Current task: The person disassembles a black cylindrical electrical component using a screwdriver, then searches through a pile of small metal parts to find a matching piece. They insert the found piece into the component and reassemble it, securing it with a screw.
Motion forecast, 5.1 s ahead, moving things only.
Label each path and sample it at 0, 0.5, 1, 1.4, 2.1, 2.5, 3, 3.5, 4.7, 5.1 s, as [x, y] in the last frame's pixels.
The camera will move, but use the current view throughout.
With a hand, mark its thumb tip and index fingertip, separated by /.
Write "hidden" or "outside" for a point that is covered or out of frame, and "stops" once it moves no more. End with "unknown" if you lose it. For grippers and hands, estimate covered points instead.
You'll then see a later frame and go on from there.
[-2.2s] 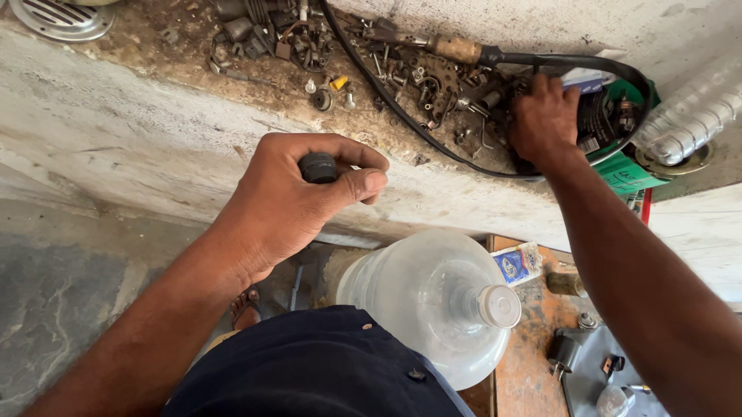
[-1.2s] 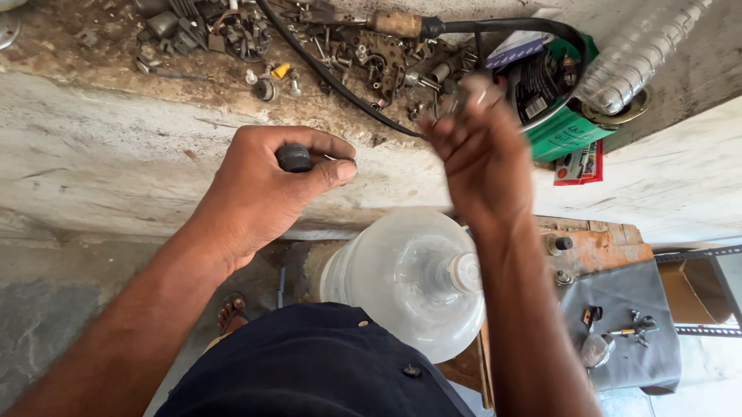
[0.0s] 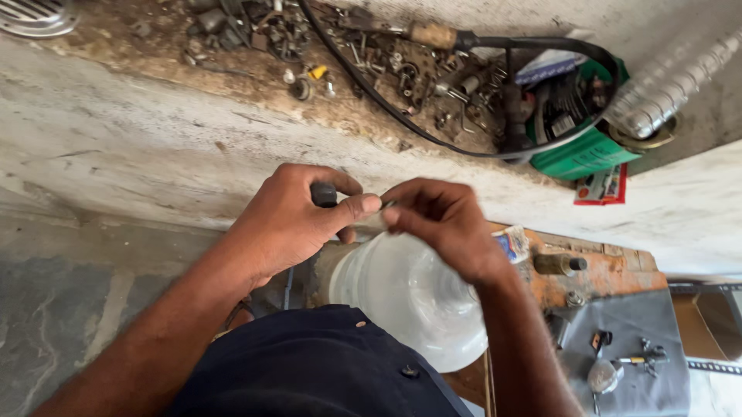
black cylindrical electrical component: [323, 193] [247, 171] [234, 152] [193, 139] [206, 132] [244, 124] [375, 70] [405, 55] [490, 46] [464, 40]
threaded steel bolt: hidden hidden hidden hidden hidden outside [546, 0] [440, 69] [499, 91] [479, 69]
left hand: [376, 206]/[363, 207] [292, 145]/[276, 211] [263, 120]/[247, 189] [179, 95]/[228, 133] [180, 75]/[241, 129] [231, 67]/[270, 118] [376, 13]/[410, 72] outside/[428, 61] [481, 74]/[503, 23] [479, 74]/[487, 79]
right hand: [393, 218]/[387, 205] [470, 117]/[474, 111] [385, 49]/[389, 45] [377, 66]/[378, 51] [386, 59]/[387, 57] outside [551, 40]/[605, 16] [482, 79]/[497, 70] [517, 117]/[519, 90] [504, 85]/[506, 78]

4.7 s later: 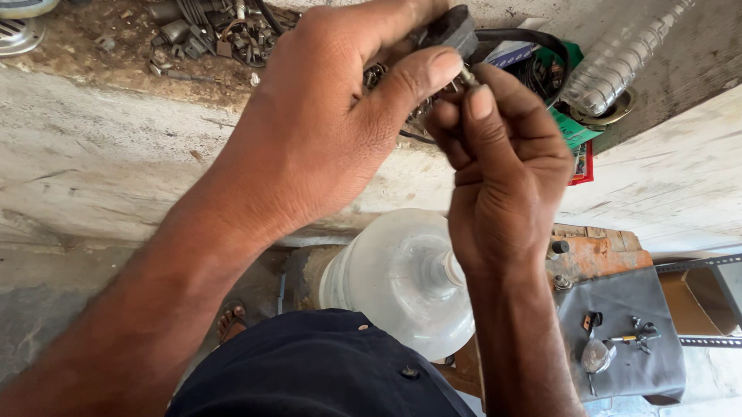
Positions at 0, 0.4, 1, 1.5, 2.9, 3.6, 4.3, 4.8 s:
black cylindrical electrical component: [450, 34] [426, 30] [434, 63] [419, 72] [377, 94] [288, 87] [203, 141] [264, 212]
threaded steel bolt: [466, 76] [444, 56] [431, 94] [418, 94] [376, 82] hidden hidden hidden
left hand: [444, 59]/[460, 12] [443, 59]/[452, 64] [410, 72]/[456, 33] [398, 78]/[436, 49] [395, 109]/[361, 72] [306, 104]/[308, 76] [185, 101]/[223, 147] [273, 174]/[279, 216]
right hand: [485, 99]/[484, 74] [468, 69]/[470, 63] [433, 120]/[447, 42] [423, 104]/[427, 43] [398, 129]/[376, 124] [322, 123]/[315, 146] [323, 171]/[335, 172] [366, 55]/[373, 47]

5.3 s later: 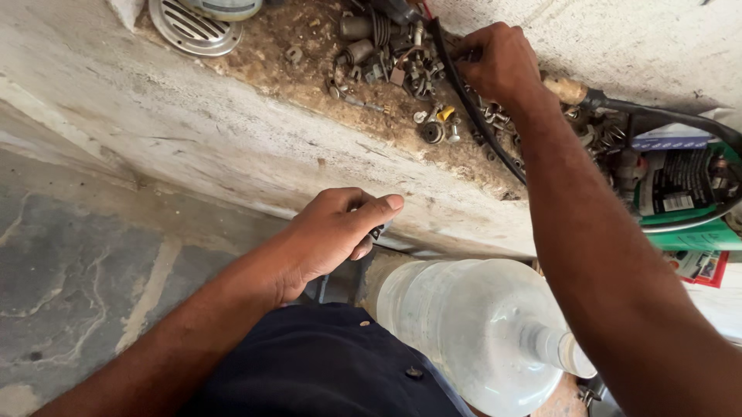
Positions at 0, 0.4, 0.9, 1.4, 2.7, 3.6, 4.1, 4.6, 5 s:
black cylindrical electrical component: [376, 229] [387, 225] [421, 237] [444, 242] hidden [447, 210] [451, 206] [473, 204] [473, 185]
long brass-toned bolt: hidden hidden [619, 30] [620, 87] [534, 192] [491, 209] [493, 201] [501, 202] [502, 206]
left hand: [400, 198]/[388, 232] [412, 196]/[395, 233] [448, 213]/[425, 246] [461, 211]/[443, 248] [508, 193]/[490, 191] [459, 187]/[454, 203] [463, 195]/[454, 198] [485, 194]/[474, 192] [496, 196]/[488, 198]
right hand: [459, 63]/[455, 58] [513, 47]/[510, 50] [633, 36]/[601, 46] [620, 119]/[610, 98] [564, 198]/[556, 179] [520, 231]/[512, 212] [518, 225]/[520, 202] [531, 222]/[534, 199] [516, 225]/[525, 211]

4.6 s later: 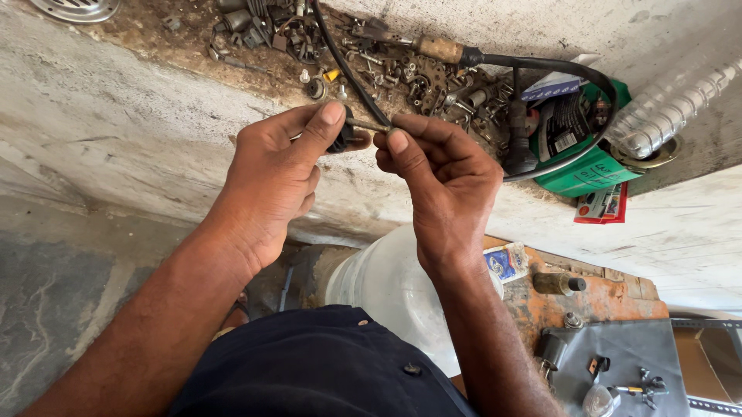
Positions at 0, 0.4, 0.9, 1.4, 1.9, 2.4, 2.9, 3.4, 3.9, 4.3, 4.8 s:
black cylindrical electrical component: [342, 130] [340, 112] [375, 109] [387, 116] [399, 108] [443, 97] [379, 167] [330, 136] [346, 141] [323, 121] [341, 121]
long brass-toned bolt: [369, 125] [367, 126] [375, 136] [381, 136] [402, 87] [442, 113] [389, 115] [337, 117] [355, 124] [333, 109] hidden
left hand: [335, 107]/[352, 126] [356, 115]/[366, 129] [367, 94]/[398, 101] [378, 105]/[412, 113] [424, 140]/[374, 14] [292, 83]/[326, 103] [355, 156]/[368, 175] [334, 136]/[342, 136] [366, 149]/[346, 129] [338, 137]/[334, 114] [353, 129]/[354, 128]
right hand: [397, 138]/[401, 120] [382, 141]/[390, 129] [372, 166]/[418, 98] [375, 151]/[411, 82] [390, 159]/[434, 93] [463, 128]/[454, 87] [356, 188]/[385, 152] [345, 167]/[354, 126] [341, 169]/[312, 163] [373, 167]/[351, 173] [383, 165]/[361, 168]

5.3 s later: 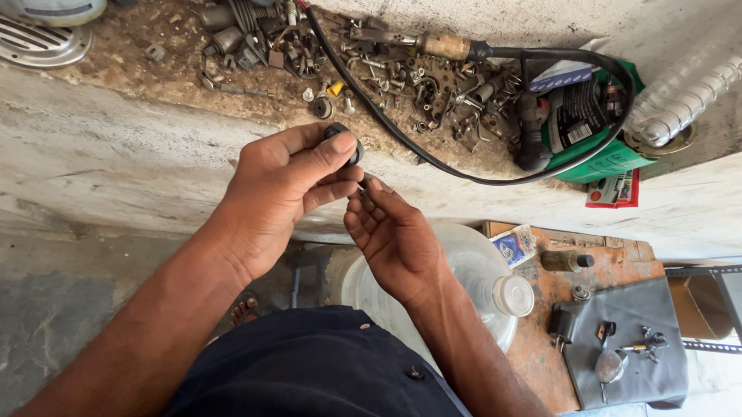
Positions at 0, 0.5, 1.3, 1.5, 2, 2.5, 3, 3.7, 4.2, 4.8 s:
black cylindrical electrical component: [343, 144] [386, 168] [442, 202] [438, 198] [366, 186] [341, 182] [349, 180] [349, 178] [319, 191] [332, 223]
long brass-toned bolt: hidden hidden [457, 207] [452, 205] [381, 184] [372, 180] [363, 176] [362, 172] [348, 191] [331, 215]
small metal sleeve nut: [362, 191] [404, 209] [459, 217] hidden hidden hidden hidden hidden hidden hidden
left hand: [343, 138]/[354, 141] [380, 168]/[385, 166] [439, 185]/[447, 198] [433, 182]/[440, 191] [355, 180]/[364, 172] [331, 183]/[335, 168] [341, 180]/[344, 166] [343, 183]/[346, 166] [306, 181]/[320, 168] [346, 167]/[343, 199]
right hand: [376, 185]/[367, 182] [419, 202]/[395, 203] [476, 212]/[453, 210] [459, 197]/[453, 186] [442, 115]/[452, 112] [443, 90]/[455, 88] [404, 98]/[423, 79] [419, 101]/[423, 86] [439, 74]/[442, 69] [470, 92]/[467, 99]

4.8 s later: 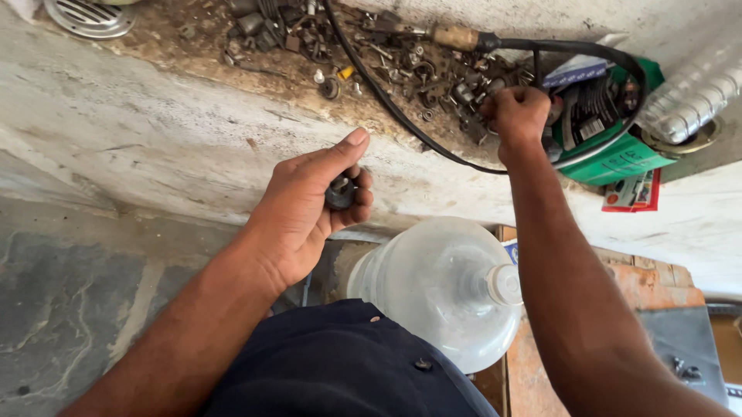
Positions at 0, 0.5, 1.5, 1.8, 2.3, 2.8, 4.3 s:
black cylindrical electrical component: [340, 192] [360, 203] [343, 192] [338, 193] [357, 172] [396, 163] [436, 118]
long brass-toned bolt: [339, 184] [360, 199] [341, 190] [336, 191] hidden hidden hidden
slim metal screw: hidden [528, 78] hidden hidden hidden [449, 123] [525, 125]
left hand: [356, 137]/[352, 170] [393, 150]/[378, 184] [377, 133]/[360, 175] [377, 133]/[358, 175] [394, 120]/[392, 106] [443, 104]/[443, 110] [509, 114]/[513, 39]
right hand: [498, 89]/[495, 97] [538, 94]/[533, 81] [533, 54]/[523, 46] [516, 50]/[512, 55] [436, 100]/[433, 70] [464, 130]/[487, 97] [558, 111]/[504, 132]

